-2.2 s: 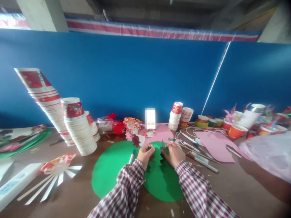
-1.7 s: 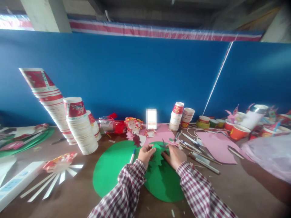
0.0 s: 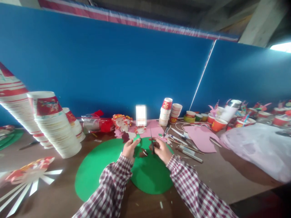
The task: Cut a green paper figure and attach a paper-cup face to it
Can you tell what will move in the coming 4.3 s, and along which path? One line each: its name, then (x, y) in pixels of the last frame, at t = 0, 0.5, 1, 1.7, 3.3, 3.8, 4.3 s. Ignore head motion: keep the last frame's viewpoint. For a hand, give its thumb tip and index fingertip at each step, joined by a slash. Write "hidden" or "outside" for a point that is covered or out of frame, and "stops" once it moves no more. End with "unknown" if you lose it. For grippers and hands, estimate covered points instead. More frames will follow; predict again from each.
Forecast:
black-handled scissors: (152, 144) (149, 148) stops
small green paper figure cutout: (137, 144) (141, 147) stops
left hand: (141, 138)/(138, 140) (143, 139)/(142, 142) (141, 141)/(143, 141) (142, 142)/(143, 142) stops
right hand: (149, 147)/(149, 140) (145, 151)/(144, 148) (147, 153)/(144, 150) (148, 153)/(144, 153) (147, 154)/(145, 155) stops

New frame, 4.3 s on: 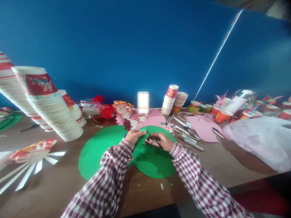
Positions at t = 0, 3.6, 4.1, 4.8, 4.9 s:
right hand: (149, 141)/(147, 142) (151, 136)/(151, 141) stops

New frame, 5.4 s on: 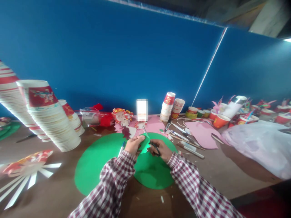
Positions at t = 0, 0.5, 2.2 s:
black-handled scissors: (151, 142) (150, 143) (159, 136)
right hand: (148, 145)/(149, 149) (147, 146)/(148, 148) (156, 140)/(159, 135)

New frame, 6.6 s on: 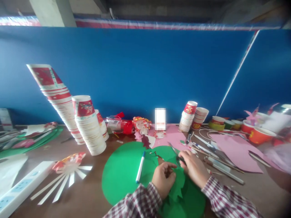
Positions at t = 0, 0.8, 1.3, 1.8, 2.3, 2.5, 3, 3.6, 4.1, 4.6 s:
black-handled scissors: (177, 157) (177, 149) stops
small green paper figure cutout: (177, 183) (173, 177) (168, 170) (165, 166) stops
white marker pen: (228, 174) (228, 174) (228, 174) (228, 174) (228, 174) (228, 174) (228, 174) (224, 166) (222, 158) (229, 141)
left hand: (175, 175)/(176, 167) (170, 174)/(172, 167) (171, 180)/(176, 178) (172, 178)/(175, 175) (173, 179)/(175, 174) (173, 179)/(175, 175) (174, 179)/(176, 174) stops
right hand: (183, 160)/(179, 157) (172, 158)/(169, 156) (171, 158)/(167, 155) (231, 136)/(225, 135) (233, 136)/(227, 135) (214, 138)/(212, 138) (217, 138)/(215, 137) (210, 153)/(213, 156) (215, 144)/(217, 147) (226, 137)/(221, 140)

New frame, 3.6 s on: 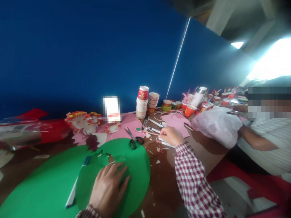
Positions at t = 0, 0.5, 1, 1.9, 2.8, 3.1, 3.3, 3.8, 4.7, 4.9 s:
small green paper figure cutout: (121, 160) (121, 160) (121, 160) (121, 160) (121, 160) (121, 160) (121, 160) (121, 160) (125, 166) (125, 165)
white marker pen: (167, 144) (165, 139) (170, 122) (117, 182) (120, 173) (115, 171) (120, 172) (133, 166) (131, 152) (131, 151)
left hand: (127, 176)/(127, 168) (127, 176)/(128, 167) (128, 176)/(128, 168) (125, 180)/(128, 193) (127, 176)/(126, 191) (124, 172)/(124, 187) (127, 175)/(129, 186) (132, 185)/(132, 185) (124, 183)/(126, 175) (123, 183)/(124, 174)
right hand: (159, 135)/(161, 137) (162, 126)/(163, 129) (169, 118)/(166, 122) (120, 158)/(113, 167) (155, 128)/(158, 129) (148, 141)/(145, 134) (129, 181)/(118, 178) (137, 159)/(134, 154) (131, 147)/(132, 150) (131, 146)/(133, 149)

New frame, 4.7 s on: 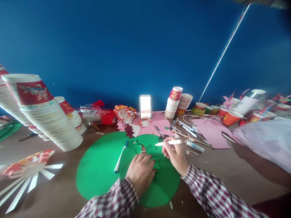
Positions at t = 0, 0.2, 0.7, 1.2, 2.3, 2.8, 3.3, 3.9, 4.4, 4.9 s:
left hand: (155, 170)/(156, 164) (153, 170)/(155, 163) (153, 169)/(154, 163) (153, 169)/(155, 158) (153, 168)/(155, 158) (154, 169)/(155, 158) (152, 164)/(155, 159) stops
right hand: (164, 141)/(164, 144) (164, 139)/(165, 143) (160, 143)/(162, 144) (160, 143)/(161, 145) stops

